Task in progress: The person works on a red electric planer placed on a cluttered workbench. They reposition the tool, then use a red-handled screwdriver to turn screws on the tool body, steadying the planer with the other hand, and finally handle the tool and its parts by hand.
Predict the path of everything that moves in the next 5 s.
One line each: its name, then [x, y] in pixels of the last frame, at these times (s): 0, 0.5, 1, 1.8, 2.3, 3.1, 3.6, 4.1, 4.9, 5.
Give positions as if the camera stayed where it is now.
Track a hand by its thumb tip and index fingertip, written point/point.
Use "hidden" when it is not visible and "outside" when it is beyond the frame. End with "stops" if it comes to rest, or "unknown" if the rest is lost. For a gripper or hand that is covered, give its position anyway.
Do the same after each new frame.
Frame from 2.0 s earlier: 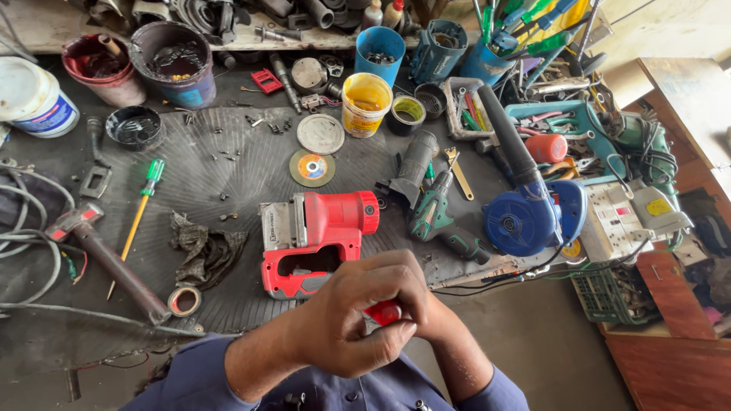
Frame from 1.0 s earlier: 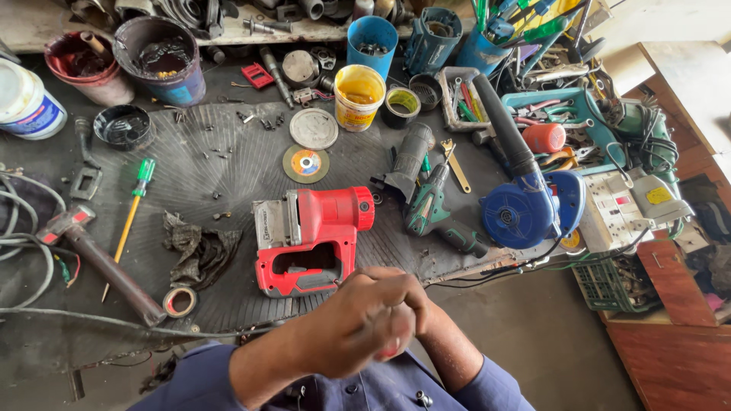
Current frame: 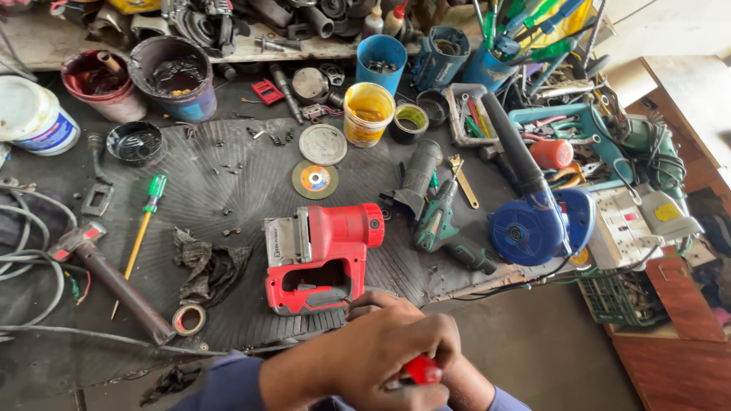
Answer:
red-handled screwdriver: [420, 369] [435, 362] hidden hidden hidden hidden hidden hidden hidden [436, 362]
left hand: [437, 383]/[435, 360] [443, 376]/[458, 365] [447, 369]/[460, 356] [445, 381]/[464, 373] [416, 354]/[423, 339] [369, 314]/[351, 310] [367, 305]/[349, 305] [367, 305]/[353, 305] [396, 321]/[407, 292] [409, 304]/[407, 281]
right hand: [377, 348]/[357, 330] [366, 315]/[351, 311] [354, 324]/[348, 312] [354, 330]/[345, 313] [356, 320]/[351, 311] [358, 317]/[351, 309] [353, 328]/[352, 321] [346, 327]/[346, 317] [350, 319]/[347, 309] [351, 324]/[348, 310]

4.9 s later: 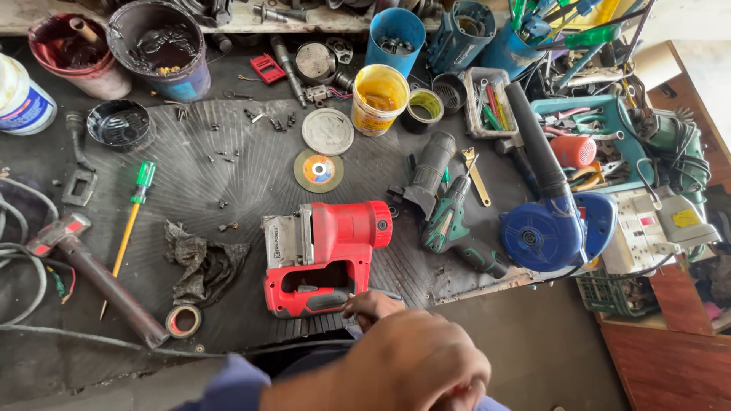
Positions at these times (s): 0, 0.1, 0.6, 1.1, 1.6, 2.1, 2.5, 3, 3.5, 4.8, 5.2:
red-handled screwdriver: hidden [439, 369] hidden hidden hidden [415, 346] [403, 356] [387, 369] hidden [364, 338] [369, 331]
left hand: [399, 322]/[411, 293] [414, 309]/[413, 285] [459, 361]/[442, 357] outside/[418, 406] [413, 377]/[446, 340] [430, 375]/[433, 363] [419, 384]/[438, 351] [345, 301]/[347, 245] [355, 309]/[369, 264] [357, 307]/[376, 259] [358, 300]/[376, 252]
right hand: [352, 318]/[348, 308] [352, 323]/[350, 309] [359, 336]/[353, 313] [454, 322]/[396, 293] outside/[339, 378] [424, 393]/[364, 261] [380, 368]/[370, 318] [381, 388]/[369, 359] [442, 363]/[432, 362] [413, 365]/[398, 361] [446, 310]/[409, 326]

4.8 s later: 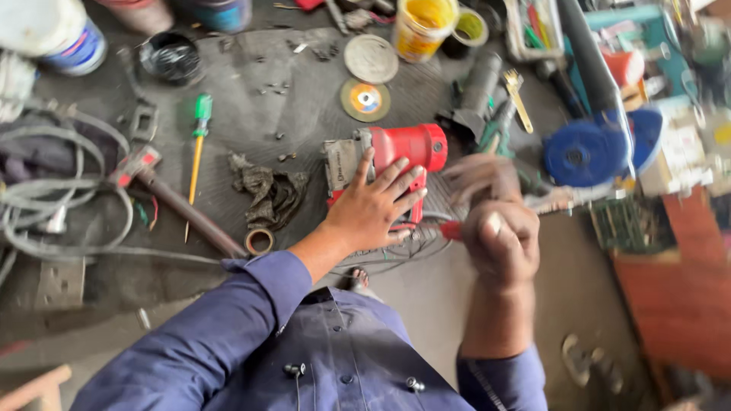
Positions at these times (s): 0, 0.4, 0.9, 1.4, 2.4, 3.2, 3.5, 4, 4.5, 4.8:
red electric planer: [383, 177] [383, 177] [383, 177] [383, 177] [383, 177] [383, 177] [377, 169] [356, 160] [364, 160] [363, 160]
red-handled screwdriver: [449, 231] [444, 232] [435, 234] [438, 236] [444, 240] [472, 159] [419, 158] [413, 144] [419, 148] [419, 148]
left hand: [405, 234]/[422, 188] [404, 229]/[421, 181] [402, 227]/[419, 182] [405, 230]/[422, 181] [277, 163]/[276, 137] [346, 179]/[315, 151] [353, 182]/[338, 156] [241, 69]/[226, 56] [198, 47]/[199, 51] [206, 54]/[206, 57]
right hand: [508, 240]/[476, 252] [523, 203]/[481, 226] [503, 222]/[474, 242] [492, 211]/[465, 236] [474, 242]/[447, 241] [452, 187]/[441, 142] [417, 177]/[408, 119] [407, 166]/[401, 106] [411, 172]/[405, 112] [411, 172]/[405, 111]

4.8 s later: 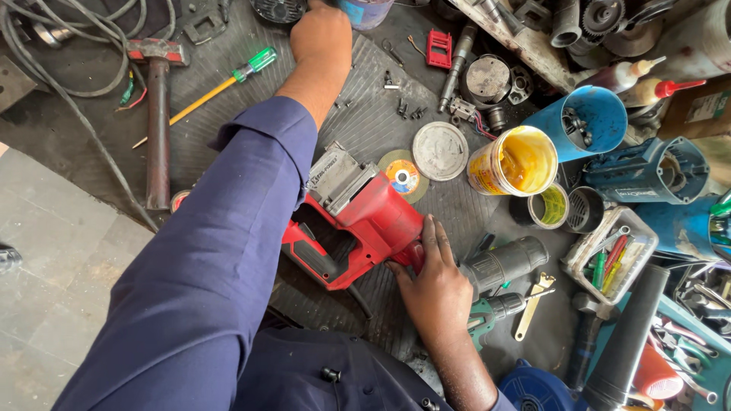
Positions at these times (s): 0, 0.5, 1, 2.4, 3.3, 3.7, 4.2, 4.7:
red-handled screwdriver: [413, 256] [412, 254] [412, 252] [428, 244] [419, 244] [420, 244] [419, 243] [405, 317]
left hand: [330, 20]/[329, 22] [328, 32]/[326, 32] [331, 36]/[329, 26] [280, 215]/[290, 207] [280, 220]/[273, 213] [284, 214]/[274, 206] [281, 212]/[282, 201] [287, 260]/[299, 235]
right hand: [389, 267]/[433, 215] [387, 265]/[432, 215] [388, 265]/[432, 214] [403, 254]/[449, 209] [393, 249]/[440, 206] [393, 250]/[438, 206] [392, 250]/[437, 206] [370, 319]/[376, 289]

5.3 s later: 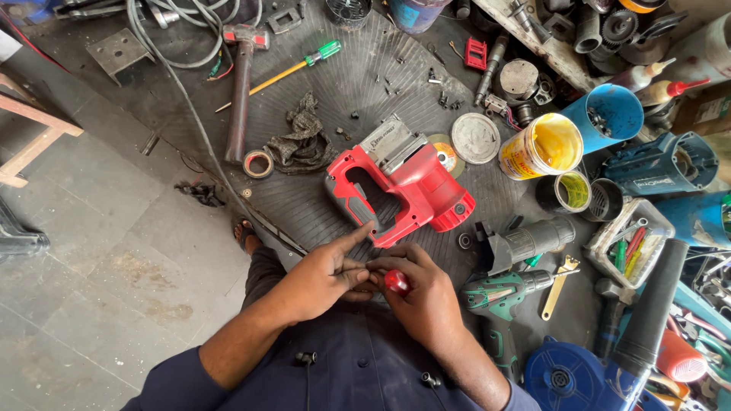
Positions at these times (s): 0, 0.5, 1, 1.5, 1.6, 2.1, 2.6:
red-handled screwdriver: [395, 281] [459, 239] [433, 242] [438, 282] [438, 280] [426, 281] [423, 279]
left hand: [366, 273]/[371, 224] [341, 249]/[357, 236] [322, 236]/[325, 233] [331, 177]/[331, 168] [337, 166]/[337, 155] [334, 182]/[339, 167] [335, 184]/[337, 174]
right hand: [374, 281]/[374, 264] [441, 234]/[451, 229] [427, 236]/[432, 227] [417, 257]/[421, 229] [418, 259]/[420, 229] [409, 256]/[414, 231] [401, 255]/[409, 230]

